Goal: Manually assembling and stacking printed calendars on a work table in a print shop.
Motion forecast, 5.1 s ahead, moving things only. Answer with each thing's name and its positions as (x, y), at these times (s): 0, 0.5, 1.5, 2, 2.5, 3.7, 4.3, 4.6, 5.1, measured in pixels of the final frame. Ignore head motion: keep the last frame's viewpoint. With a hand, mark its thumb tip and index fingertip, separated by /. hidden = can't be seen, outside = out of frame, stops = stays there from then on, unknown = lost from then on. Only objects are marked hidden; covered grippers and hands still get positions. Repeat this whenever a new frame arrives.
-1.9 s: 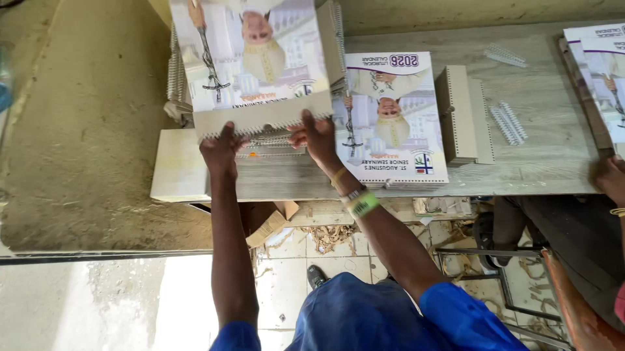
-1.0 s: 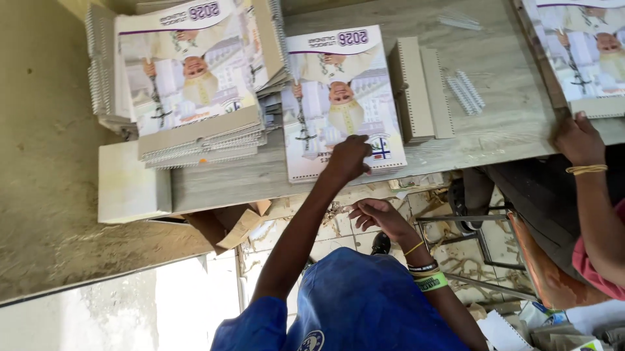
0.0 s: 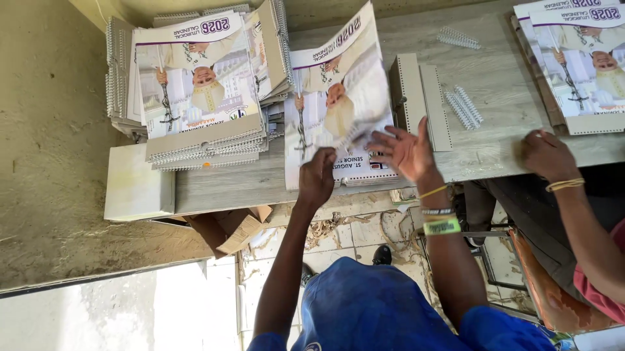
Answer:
2026 liturgical calendar: (339, 98) (372, 165) (371, 120) (348, 137) (342, 134) (347, 128) stops
grey perforated cardboard strip: (436, 107) (436, 107) (436, 107) (436, 107) (436, 107) (367, 190) (358, 191) stops
white wire binding coil: hidden hidden hidden hidden hidden (457, 110) (457, 110) (453, 102) (506, 71)
left hand: (332, 154)/(336, 155) (312, 162)/(286, 149) (327, 151)/(320, 161) (304, 199)/(309, 204) (301, 198)/(306, 202) (305, 194)/(314, 198) (302, 201)/(310, 197) (301, 203)/(308, 200) (302, 201)/(302, 208)
right hand: (427, 118)/(383, 127) (422, 152)/(416, 141) (419, 169)/(414, 160) (400, 156)/(397, 149) (443, 149)/(435, 133) (429, 180)/(419, 176) (419, 170)/(412, 173) (460, 106)/(468, 99) (500, 75)/(506, 75)

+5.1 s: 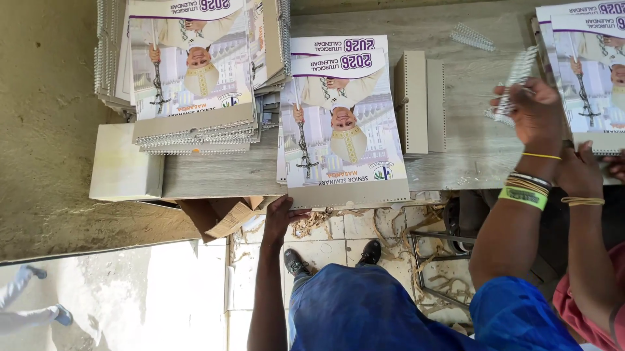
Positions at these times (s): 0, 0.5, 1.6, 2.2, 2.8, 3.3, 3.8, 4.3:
white wire binding coil: (518, 83) (489, 143) (473, 133) hidden hidden (303, 214) (308, 209) (311, 208)
left hand: (293, 198)/(292, 205) (292, 198)/(290, 206) (292, 198)/(298, 196) (292, 199)/(298, 196) (295, 197)/(302, 192) (296, 196)/(303, 193) (306, 205)/(305, 196) (304, 205)/(304, 206)
right hand: (511, 86)/(518, 86) (506, 148)/(499, 136) (544, 93)/(534, 88) (443, 114)/(454, 114) (344, 203)/(329, 190) (319, 214)/(305, 212) (320, 203)/(319, 211) (340, 196)/(342, 206)

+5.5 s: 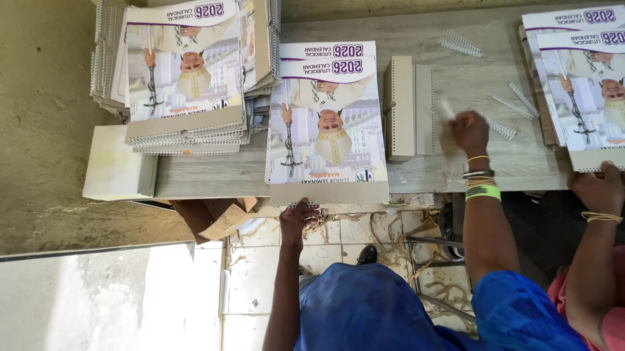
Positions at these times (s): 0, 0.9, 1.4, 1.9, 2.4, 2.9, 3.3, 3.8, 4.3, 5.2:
white wire binding coil: (447, 109) (441, 142) (459, 151) (461, 151) (485, 126) (357, 208) (353, 207) (352, 210) (361, 208) (361, 203)
left hand: (306, 200)/(309, 210) (307, 201)/(312, 211) (309, 202)/(315, 206) (308, 201)/(315, 209) (311, 201)/(318, 207) (330, 195)/(337, 205) (326, 195)/(332, 207) (332, 199)/(337, 208) (345, 206)/(341, 213) (348, 206)/(343, 205)
right hand: (453, 122)/(455, 124) (443, 145)/(447, 139) (462, 150)/(470, 145) (465, 160)/(469, 154) (483, 139)/(486, 131) (361, 208)/(351, 202) (358, 209)/(349, 208) (350, 206)/(346, 206) (344, 214)/(349, 230) (385, 192)/(381, 205)

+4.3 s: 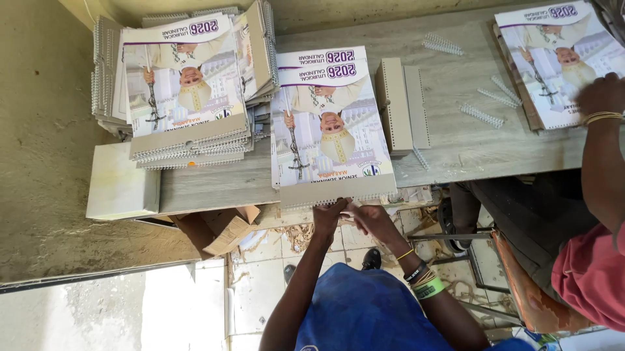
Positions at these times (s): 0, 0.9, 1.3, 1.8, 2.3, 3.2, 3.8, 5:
2026 liturgical calendar: (331, 130) (331, 129) (331, 130) (316, 77) (182, 85) stops
2026 liturgical calendar: (320, 58) (320, 58) (320, 58) (320, 58) (320, 58) (320, 58) (333, 134) (335, 102)
grey perforated cardboard strip: (338, 191) (336, 189) (339, 190) (319, 185) (186, 134) stops
white wire binding coil: (309, 205) (306, 202) (311, 204) (274, 200) (152, 147) (157, 152) stops
white wire binding coil: (367, 199) (364, 196) (367, 198) (358, 195) (215, 138) (220, 142) stops
left hand: (351, 199)/(347, 207) (353, 200)/(347, 200) (321, 195)/(326, 206) (271, 196)/(286, 194) (153, 135)/(160, 149) (346, 172)/(346, 168) (342, 205)/(346, 199) (257, 153)/(266, 148)
right hand: (351, 207)/(357, 222) (387, 184)/(385, 196) (376, 187)/(377, 200) (363, 187)/(346, 213) (217, 122)/(223, 134) (354, 208)/(348, 212) (372, 125)/(367, 122) (387, 139)/(383, 134)

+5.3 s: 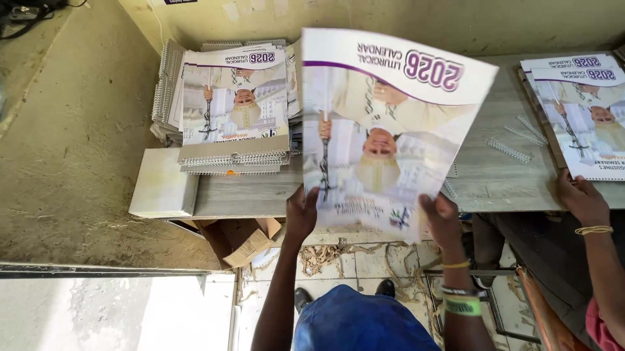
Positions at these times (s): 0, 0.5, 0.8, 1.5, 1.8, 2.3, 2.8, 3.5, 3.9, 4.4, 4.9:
2026 liturgical calendar: (381, 146) (359, 172) (359, 162) (361, 162) (366, 159) (367, 158) (366, 157) (363, 156) (364, 158) (365, 154) (368, 155)
grey perforated cardboard strip: (446, 137) (446, 137) (446, 137) (485, 138) (376, 197) (367, 216) (368, 215) (370, 215) (371, 216) (374, 212) (377, 212)
white wire binding coil: (449, 189) (449, 189) (449, 189) (449, 189) (449, 189) (449, 189) (449, 189) (444, 178) (514, 145) (476, 167) (477, 161)
left hand: (319, 188)/(321, 196) (311, 225)/(311, 233) (312, 213)/(316, 216) (315, 214)/(320, 217) (319, 210)/(324, 212) (316, 211)/(323, 215) (316, 211)/(323, 217) (316, 216)/(321, 222) (318, 217)/(321, 218) (320, 212)/(326, 217) (321, 213)/(327, 216)
right hand: (420, 197)/(416, 197) (416, 195)/(412, 191) (450, 162)/(457, 161) (475, 140)/(486, 137) (412, 216)/(404, 190) (405, 231)/(393, 211) (404, 228)/(392, 209) (443, 175)/(447, 172) (501, 153)/(503, 151) (474, 177)/(488, 168) (498, 168)/(495, 165)

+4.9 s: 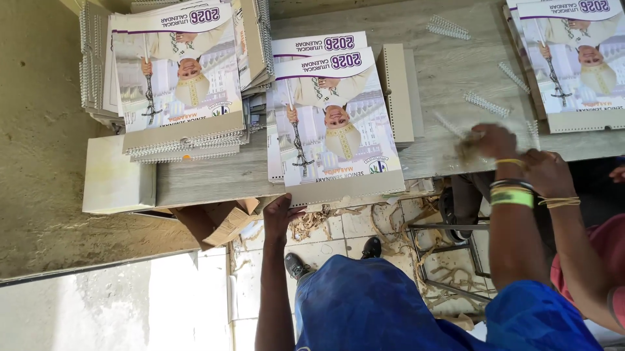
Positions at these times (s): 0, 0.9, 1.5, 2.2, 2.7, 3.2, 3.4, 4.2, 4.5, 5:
white wire binding coil: (450, 125) (493, 90) (438, 116) (302, 208) (309, 204) (317, 203) (318, 203) (303, 202) stops
white wire binding coil: hidden (450, 105) (450, 105) (450, 105) (450, 105) (450, 105) (450, 105) (429, 123) (411, 169) (365, 197)
left hand: (287, 195)/(294, 197) (290, 196)/(295, 196) (288, 196)/(296, 197) (287, 194)/(296, 197) (300, 203)/(298, 196) (303, 205)/(299, 200) (305, 202)/(301, 200) (310, 200)/(315, 207) (319, 200)/(326, 206) (344, 200)/(343, 201)
right hand: (471, 131)/(468, 127) (486, 97)/(488, 98) (437, 132)/(431, 122) (314, 212)/(299, 209) (299, 220)/(308, 227) (339, 194)/(341, 203) (340, 189)/(338, 210) (426, 123)/(435, 126) (403, 169)/(406, 174) (361, 199)/(367, 206)

